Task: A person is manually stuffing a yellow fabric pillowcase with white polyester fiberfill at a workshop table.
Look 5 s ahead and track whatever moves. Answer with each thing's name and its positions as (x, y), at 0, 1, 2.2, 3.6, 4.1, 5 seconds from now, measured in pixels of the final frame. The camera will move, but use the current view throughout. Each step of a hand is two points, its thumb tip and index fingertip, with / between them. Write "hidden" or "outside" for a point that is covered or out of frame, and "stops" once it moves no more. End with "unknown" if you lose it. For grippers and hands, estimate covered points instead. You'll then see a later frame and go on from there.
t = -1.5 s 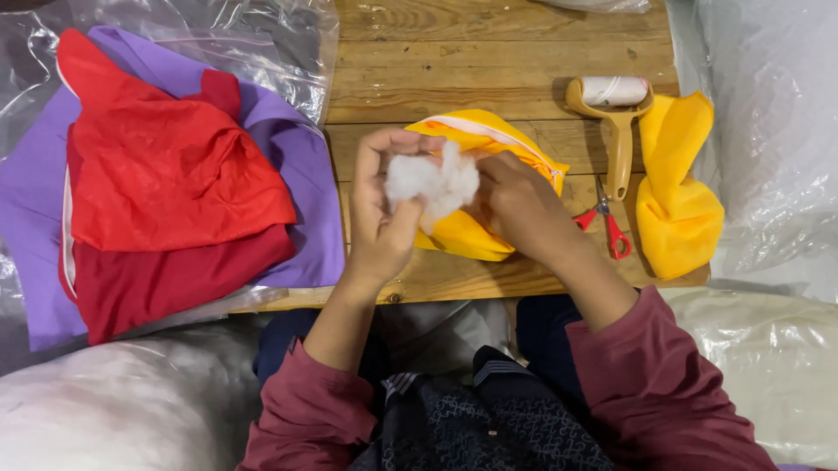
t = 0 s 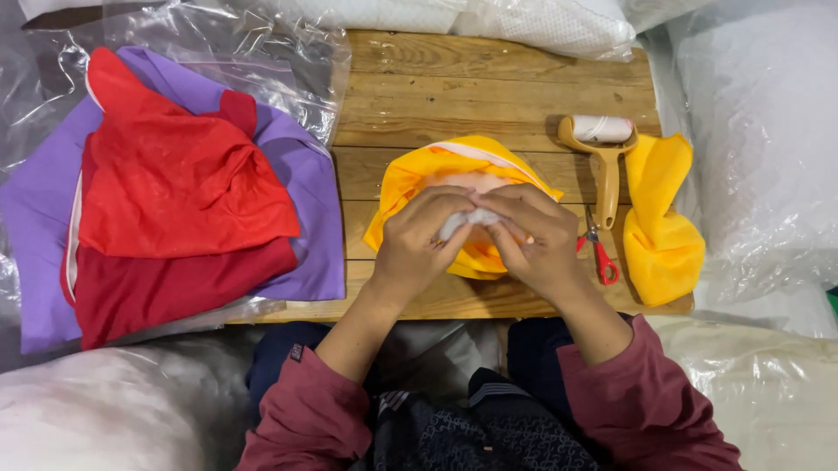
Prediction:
white fiberfill clump: (469, 220) (446, 188) (475, 206) (467, 217) (485, 197) (460, 218)
left hand: (472, 215)/(475, 209) (428, 194)/(423, 154) (469, 208)/(469, 197) (440, 212)/(418, 229) (471, 230)/(477, 201) (436, 211)/(448, 197)
right hand: (482, 220)/(477, 199) (485, 219)/(491, 173) (483, 215)/(490, 183) (487, 216)/(492, 216) (482, 258)/(478, 245) (473, 251)/(471, 249)

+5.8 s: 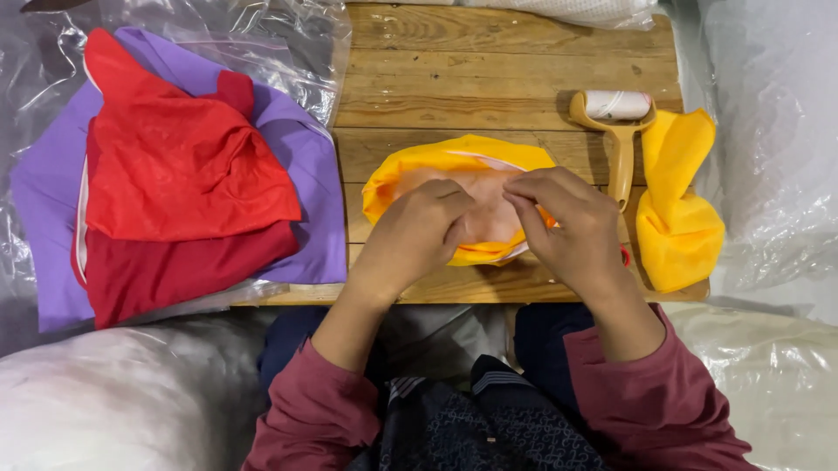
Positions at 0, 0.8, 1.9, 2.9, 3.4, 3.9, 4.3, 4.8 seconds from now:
stringy white fiberfill clump: hidden hidden outside (360, 294) (475, 156) (476, 188) (415, 163) (462, 181)
left hand: (458, 224)/(466, 217) (367, 214)/(369, 202) outside (405, 459)/(220, 283) (509, 163)/(502, 139) (501, 193)/(491, 177) (442, 164)/(441, 157) (480, 190)/(487, 178)
right hand: (512, 197)/(505, 188) (485, 191)/(483, 189) outside (437, 274)/(427, 244) (514, 178)/(521, 143) (548, 175)/(536, 177) (609, 150)/(604, 141) (560, 171)/(565, 141)

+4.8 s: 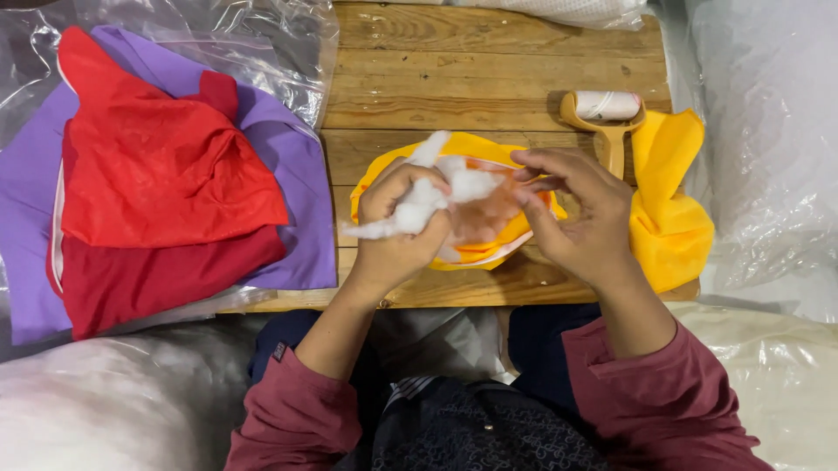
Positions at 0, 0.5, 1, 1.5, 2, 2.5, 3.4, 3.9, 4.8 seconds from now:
stringy white fiberfill clump: (422, 199) (385, 191) (295, 183) (387, 189) (405, 224) (361, 180) (442, 218) (445, 205) (413, 182)
left hand: (441, 207)/(445, 197) (407, 191)/(401, 186) (317, 175)/(305, 164) (402, 195)/(411, 160) (420, 210)/(426, 224) (382, 180)/(395, 158) (434, 206)/(451, 185) (430, 208)/(439, 182) (406, 194)/(412, 172)
right hand: (521, 187)/(522, 158) (527, 175)/(522, 179) (626, 163)/(643, 155) (478, 215)/(481, 208) (471, 231)/(474, 225) (525, 184)/(567, 164) (499, 194)/(499, 200) (499, 200)/(489, 203) (516, 182)/(517, 177)

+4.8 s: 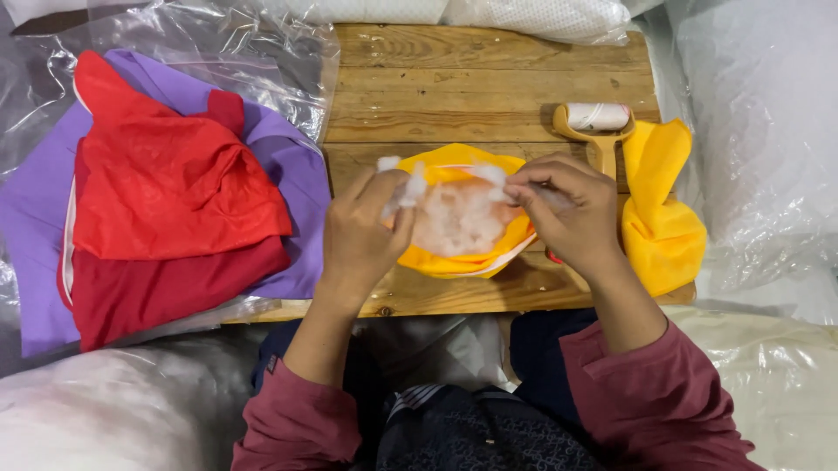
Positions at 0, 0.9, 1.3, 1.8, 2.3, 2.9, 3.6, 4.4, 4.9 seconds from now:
yellow zippered pillowcase: (458, 211) (458, 211) (458, 211) (446, 204) (451, 198) (449, 212) (489, 206) (463, 217) (456, 222)
stringy white fiberfill clump: (411, 188) (455, 205) (478, 206) (457, 218) (450, 203) (453, 212) (464, 200) (461, 214) (456, 236)
left hand: (404, 200)/(410, 178) (414, 197)/(450, 170) (456, 221)/(479, 180) (419, 212)/(432, 200) (431, 220)/(440, 195) (452, 242)/(443, 197) (427, 228)/(438, 183) (442, 221)/(445, 218) (436, 235)/(444, 209)
right hand: (511, 188)/(511, 183) (503, 190)/(490, 197) (497, 198)/(499, 194) (499, 198)/(486, 199) (458, 220)/(453, 204) (490, 204)/(483, 186) (446, 245)/(440, 221) (463, 255)/(465, 238) (470, 224)/(454, 217)

